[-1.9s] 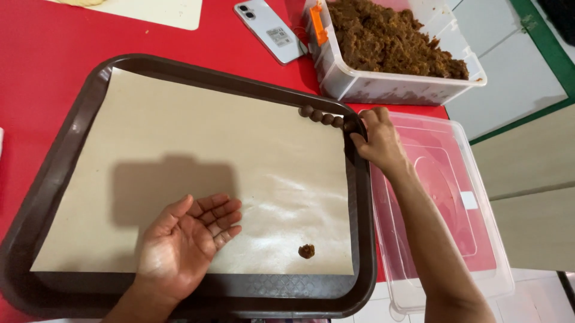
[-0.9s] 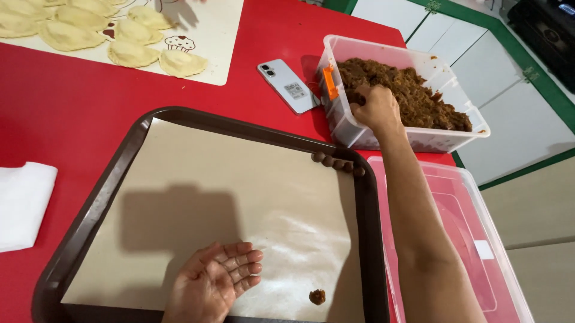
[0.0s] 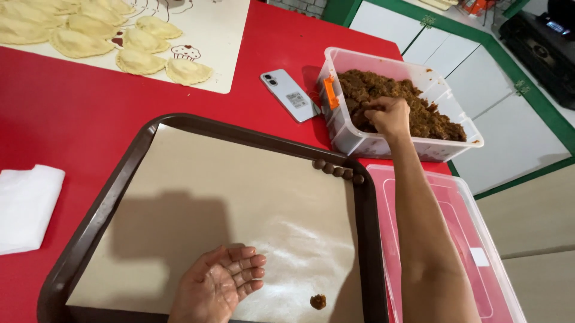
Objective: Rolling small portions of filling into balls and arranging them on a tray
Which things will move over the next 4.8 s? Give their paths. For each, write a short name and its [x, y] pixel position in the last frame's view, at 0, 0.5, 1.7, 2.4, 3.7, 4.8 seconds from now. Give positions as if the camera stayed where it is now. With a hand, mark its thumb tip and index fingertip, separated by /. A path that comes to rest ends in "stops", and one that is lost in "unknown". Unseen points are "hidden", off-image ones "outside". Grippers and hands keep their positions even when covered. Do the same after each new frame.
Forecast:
brown filling ball: hidden [378, 113] [263, 259] [275, 270] [261, 272] [253, 236]
left hand: [223, 249]/[249, 251] [220, 248]/[249, 250] [260, 225]/[287, 222] [266, 219]/[300, 220] [238, 215]/[287, 209] [229, 215]/[261, 218]
right hand: [368, 112]/[367, 103] [376, 111]/[374, 107] [271, 273]/[268, 260] [287, 263]/[274, 214] [259, 278]/[232, 208] [370, 117]/[370, 108]

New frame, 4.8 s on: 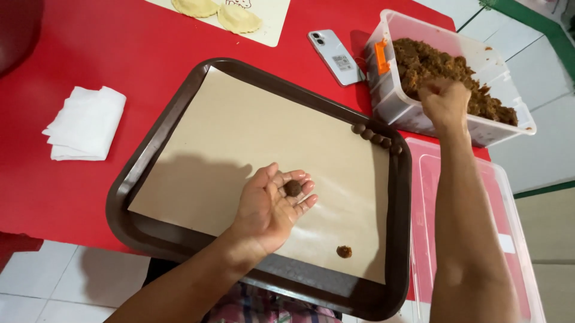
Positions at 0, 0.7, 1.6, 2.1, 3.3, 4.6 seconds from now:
brown filling ball: [292, 188] [304, 181] [302, 184] [299, 185] [309, 185] [315, 198]
left hand: [273, 165]/[301, 173] [300, 174]/[313, 170] [291, 170]/[313, 170] [291, 172]/[310, 174] [302, 170]/[319, 166] [321, 190]/[330, 183]
right hand: [418, 93]/[420, 84] [435, 104]/[439, 109] [440, 107]/[440, 103] [441, 105]/[440, 107] [319, 184]/[318, 174] [319, 198]/[316, 198]

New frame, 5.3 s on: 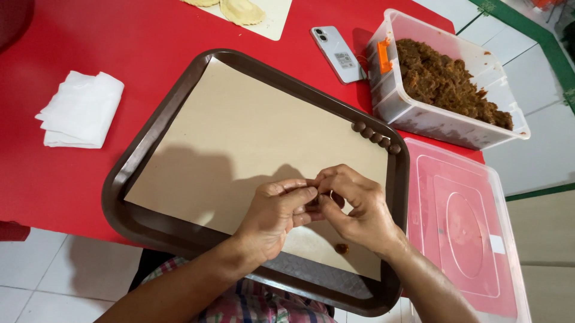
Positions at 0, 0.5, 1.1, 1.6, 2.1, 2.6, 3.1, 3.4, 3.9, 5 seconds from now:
brown filling ball: [314, 197] [313, 190] [309, 184] [312, 190] [317, 192] [321, 193] [320, 195] [316, 192] [300, 192] hidden
left hand: [323, 185]/[325, 185] [312, 178]/[323, 179] [307, 176]/[313, 181] [313, 183]/[318, 182] [316, 188]/[324, 181] [321, 187]/[330, 188] [320, 186]/[329, 195] [317, 178]/[330, 191] [302, 170]/[314, 187] [289, 152]/[315, 142]
right hand: [319, 194]/[313, 193] [354, 164]/[351, 158] [317, 178]/[310, 172] [319, 186]/[314, 180] [324, 193]/[319, 188] [330, 193]/[329, 188] [328, 195]/[329, 192] [335, 188]/[333, 182] [394, 132]/[391, 123] [265, 192]/[251, 125]

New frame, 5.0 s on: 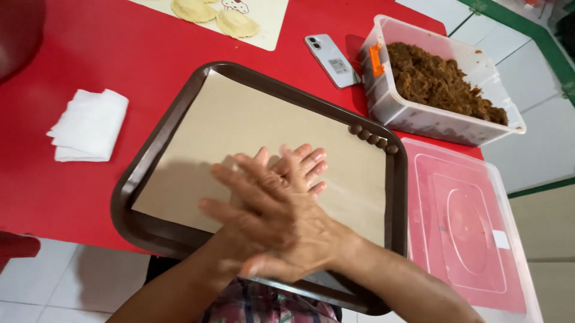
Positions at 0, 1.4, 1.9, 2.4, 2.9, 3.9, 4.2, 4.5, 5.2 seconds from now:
brown filling ball: hidden hidden hidden [287, 189] [286, 185] [302, 173] [301, 172] [302, 173] [308, 188]
left hand: [288, 156]/[312, 146] [223, 200]/[207, 138] [271, 207]/[258, 161] [267, 151]/[314, 149] [271, 163]/[297, 172] [273, 150]/[311, 158] [274, 149]/[309, 158] [281, 153]/[308, 158] [312, 172]/[316, 169]
right hand: [265, 193]/[249, 132] [321, 204]/[289, 131] [265, 195]/[258, 129] [398, 110]/[369, 78] [405, 91]/[405, 83] [414, 93]/[405, 94] [418, 78]/[419, 79] [416, 85]/[412, 87] [306, 183]/[299, 178]

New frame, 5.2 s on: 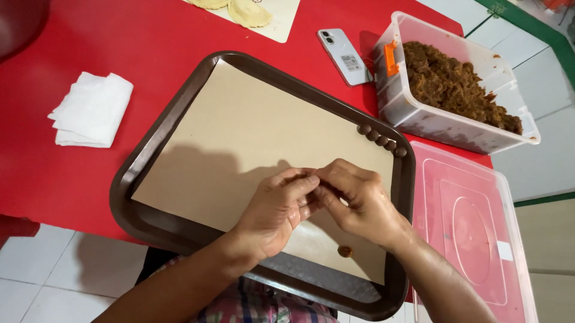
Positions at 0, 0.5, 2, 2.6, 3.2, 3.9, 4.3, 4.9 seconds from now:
brown filling ball: [314, 191] [315, 194] [320, 198] [289, 180] [294, 206] hidden hidden hidden
left hand: [320, 174]/[324, 171] [320, 171]/[329, 177] [326, 182]/[334, 182] [280, 158]/[307, 166] [293, 156]/[333, 155] [271, 170]/[287, 140] [270, 165]/[302, 155] [260, 180]/[271, 139]
right hand: [314, 186]/[307, 181] [316, 192]/[312, 184] [323, 188]/[320, 191] [432, 97]/[430, 100] [300, 183]/[282, 127] [270, 185]/[262, 129] [237, 228]/[206, 172] [262, 186]/[249, 123]

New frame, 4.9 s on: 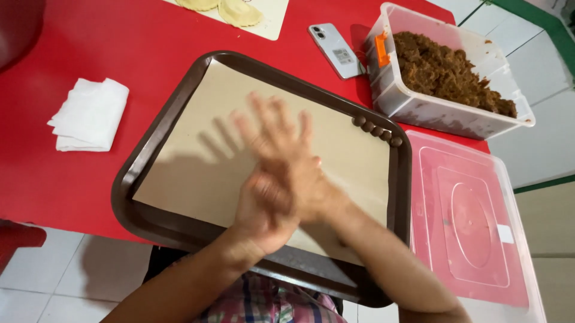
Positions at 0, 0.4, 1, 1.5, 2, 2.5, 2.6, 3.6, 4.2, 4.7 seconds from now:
left hand: [258, 171]/[267, 131] [266, 156]/[309, 142] [271, 150]/[303, 139] [274, 151]/[294, 143] [273, 144]/[302, 139] [280, 131]/[311, 114] [279, 131]/[310, 116] [348, 123]/[356, 108] [341, 125]/[352, 107] [335, 120]/[341, 107]
right hand: [261, 176]/[245, 116] [259, 199]/[208, 146] [265, 179]/[244, 126] [259, 226]/[223, 161] [270, 177]/[255, 119] [258, 184]/[248, 114] [263, 182]/[253, 114] [444, 166]/[449, 154] [448, 173]/[450, 162] [396, 155]/[396, 138]

